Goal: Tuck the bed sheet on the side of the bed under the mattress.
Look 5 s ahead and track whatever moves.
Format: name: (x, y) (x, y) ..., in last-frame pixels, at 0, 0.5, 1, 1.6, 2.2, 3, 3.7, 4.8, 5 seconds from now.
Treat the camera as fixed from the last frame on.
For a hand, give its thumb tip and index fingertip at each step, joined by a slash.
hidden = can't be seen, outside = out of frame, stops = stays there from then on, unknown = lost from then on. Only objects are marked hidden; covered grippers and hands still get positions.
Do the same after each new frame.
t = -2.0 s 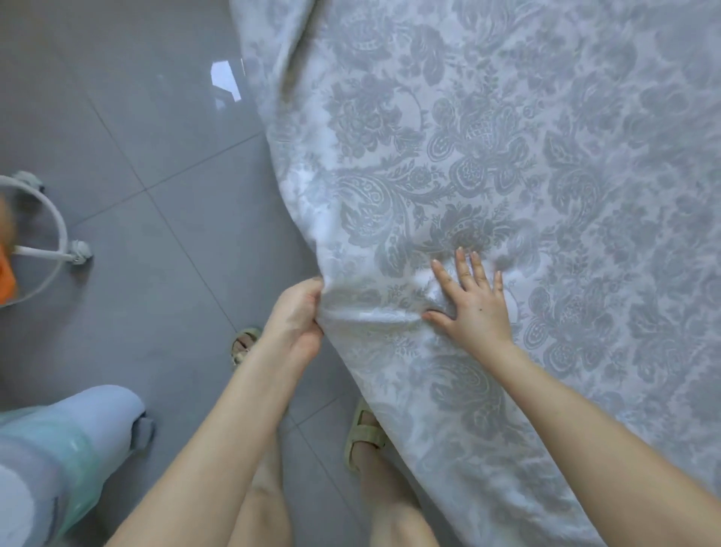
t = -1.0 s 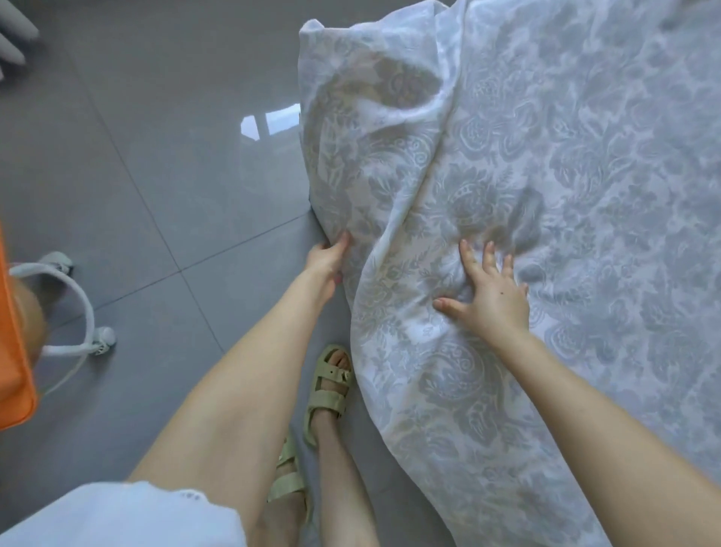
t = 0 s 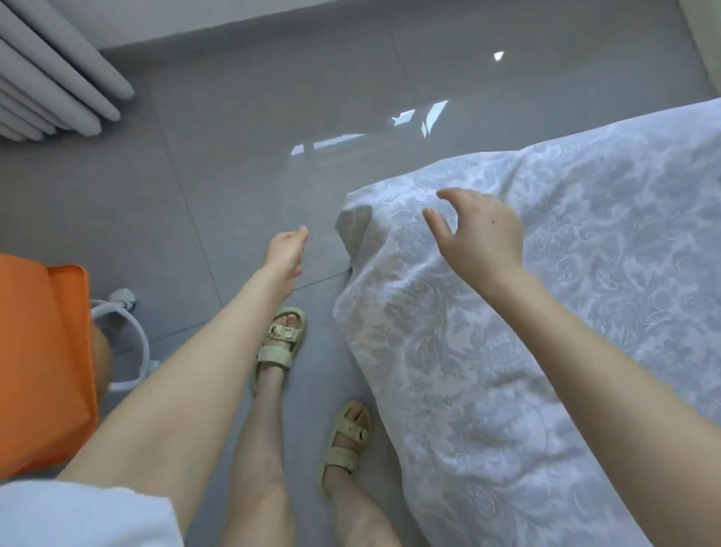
grey floral bed sheet: (541, 327) (484, 284) (525, 274) (470, 197) (550, 266) (588, 331) (528, 377) (505, 443) (476, 467)
left hand: (305, 226)/(308, 240) (353, 184)/(362, 200) (383, 189)/(364, 204) (260, 134)/(251, 149) (366, 211)/(363, 204) (323, 230)/(328, 247) (364, 387)/(364, 390) (364, 447)/(363, 457) (275, 462)/(272, 480)
right hand: (431, 202)/(444, 186) (411, 174)/(419, 187) (428, 183)/(438, 197) (420, 126)/(419, 117) (460, 213)/(481, 197) (487, 308)/(492, 282) (452, 395)/(489, 363) stops

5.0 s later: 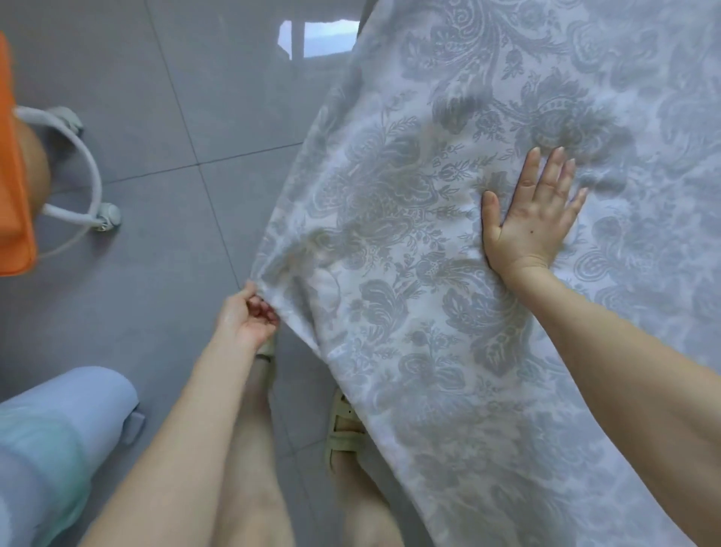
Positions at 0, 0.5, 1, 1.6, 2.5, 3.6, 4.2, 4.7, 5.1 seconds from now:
grey floral bed sheet: (507, 259) (571, 312) (716, 391) (716, 391) outside outside (652, 36) (655, 74) (714, 90)
left hand: (259, 279)/(255, 289) (293, 307)/(276, 305) (443, 357)/(433, 346) (515, 262)/(511, 263) outside outside outside outside outside/(640, 25)
right hand: (489, 189)/(537, 153) (518, 227)/(540, 187) (554, 457)/(546, 422) (678, 461)/(642, 454) outside outside outside outside outside

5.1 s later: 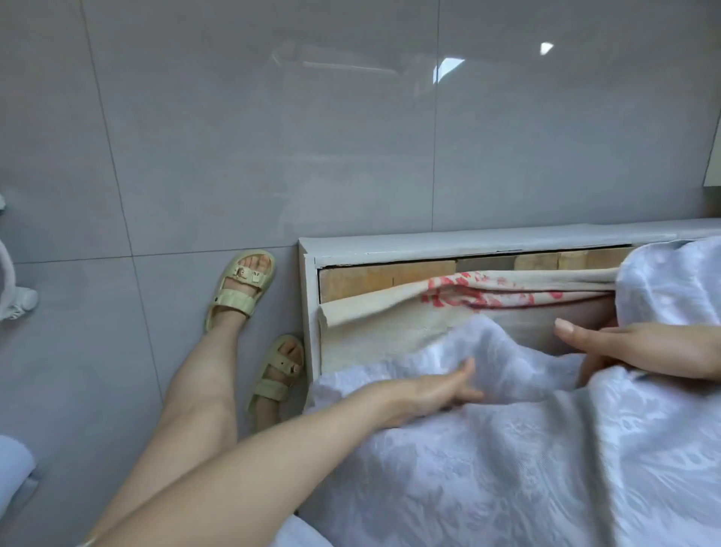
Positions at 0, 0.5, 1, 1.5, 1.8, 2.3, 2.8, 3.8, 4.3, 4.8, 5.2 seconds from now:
grey floral bed sheet: (535, 440) (499, 385) (490, 369) (483, 361) (477, 357) (460, 379) (433, 391) (424, 435) (418, 409) (411, 459) (421, 466)
left hand: (469, 358)/(484, 399) (362, 201)/(381, 249) (414, 248)/(390, 293) (404, 225)/(389, 292) (374, 210)/(368, 278) (279, 276)/(300, 308) (284, 373)/(320, 375) (242, 446)/(285, 457) (278, 458)/(312, 474) (290, 506)/(298, 504) (311, 511)/(338, 500)
right hand: (559, 322)/(577, 404) (438, 250)/(456, 293) (440, 229)/(451, 282) (458, 181)/(444, 231) (400, 225)/(420, 258) (410, 216)/(420, 243) (292, 378)/(327, 364) (262, 448)/(322, 434) (283, 493)/(330, 448) (258, 523)/(322, 449) (265, 516)/(313, 515)

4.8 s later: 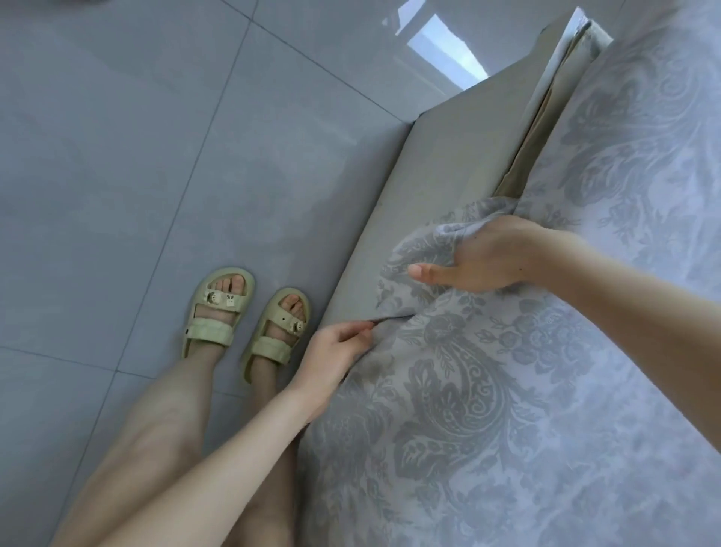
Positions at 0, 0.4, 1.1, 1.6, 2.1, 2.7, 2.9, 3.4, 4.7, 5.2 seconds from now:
grey floral bed sheet: (552, 327) (591, 327) (594, 313) (605, 294) (615, 288) (610, 341) (608, 350) (544, 393) (509, 463) (524, 442)
left hand: (371, 329)/(387, 327) (452, 307)/(488, 311) (406, 273)/(452, 294) (482, 234)/(515, 268) (470, 243)/(512, 261) (367, 327)/(392, 348) (363, 343)/(391, 380) (366, 400)/(365, 403) (365, 435)/(409, 439) (323, 405)/(375, 423)
right hand: (405, 271)/(458, 266) (433, 256)/(493, 286) (444, 210)/(467, 266) (467, 194)/(518, 224) (450, 213)/(487, 185) (424, 237)/(492, 255) (414, 280)/(466, 305) (355, 371)/(411, 377) (352, 397)/(409, 365) (350, 372)/(417, 385)

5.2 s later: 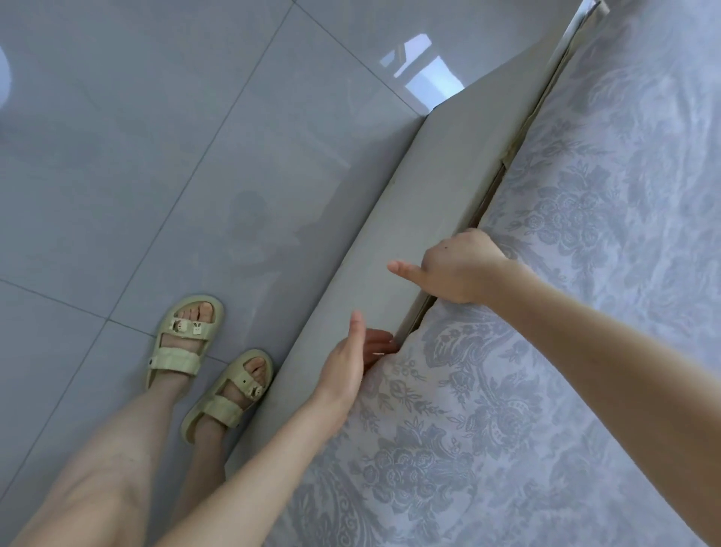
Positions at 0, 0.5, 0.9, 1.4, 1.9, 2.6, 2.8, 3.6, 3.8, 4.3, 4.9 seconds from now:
grey floral bed sheet: (552, 327) (555, 331) (564, 353) (569, 388) (491, 451) (426, 527) (422, 523) (452, 483) (461, 492) (447, 502) outside
left hand: (353, 310)/(398, 339) (412, 316)/(444, 351) (360, 349)/(389, 375) (351, 370)/(371, 393) (315, 435)/(335, 439) (283, 463)/(315, 483) (296, 485)/(317, 487) (323, 471)/(353, 468) (320, 464)/(344, 478) (254, 485)/(290, 517) outside/(310, 545)
right hand: (387, 266)/(447, 290) (419, 254)/(462, 262) (502, 247)/(513, 222) (480, 296)/(515, 256) (330, 452)/(353, 445) (307, 447)/(363, 459) (306, 455)/(360, 432) (299, 466)/(356, 400) (297, 437)/(357, 425) (369, 400)/(418, 368) outside

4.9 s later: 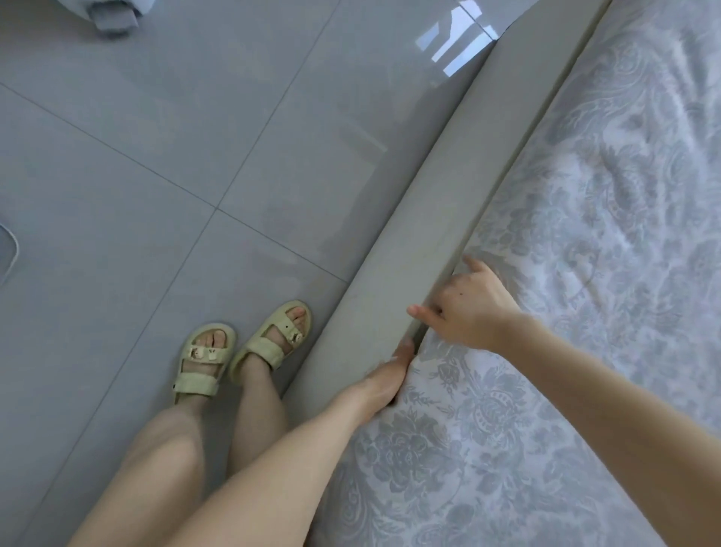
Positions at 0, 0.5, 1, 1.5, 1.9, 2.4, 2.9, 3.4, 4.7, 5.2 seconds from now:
grey floral bed sheet: (558, 316) (491, 385) (458, 463) (476, 442) (496, 438) (487, 452) (440, 500) outside outside outside
left hand: (412, 325)/(427, 349) (321, 394)/(343, 432) (317, 441)/(342, 445) (360, 421)/(384, 435) (353, 429)/(385, 444) (325, 432)/(352, 456) (271, 500)/outside outside outside outside
right hand: (406, 304)/(452, 325) (348, 372)/(397, 386) (330, 400)/(379, 399) (333, 427)/(375, 410) (362, 375)/(418, 379) (392, 332)/(415, 343) (290, 514)/(317, 518) (252, 518)/(302, 523) outside/(290, 539) outside

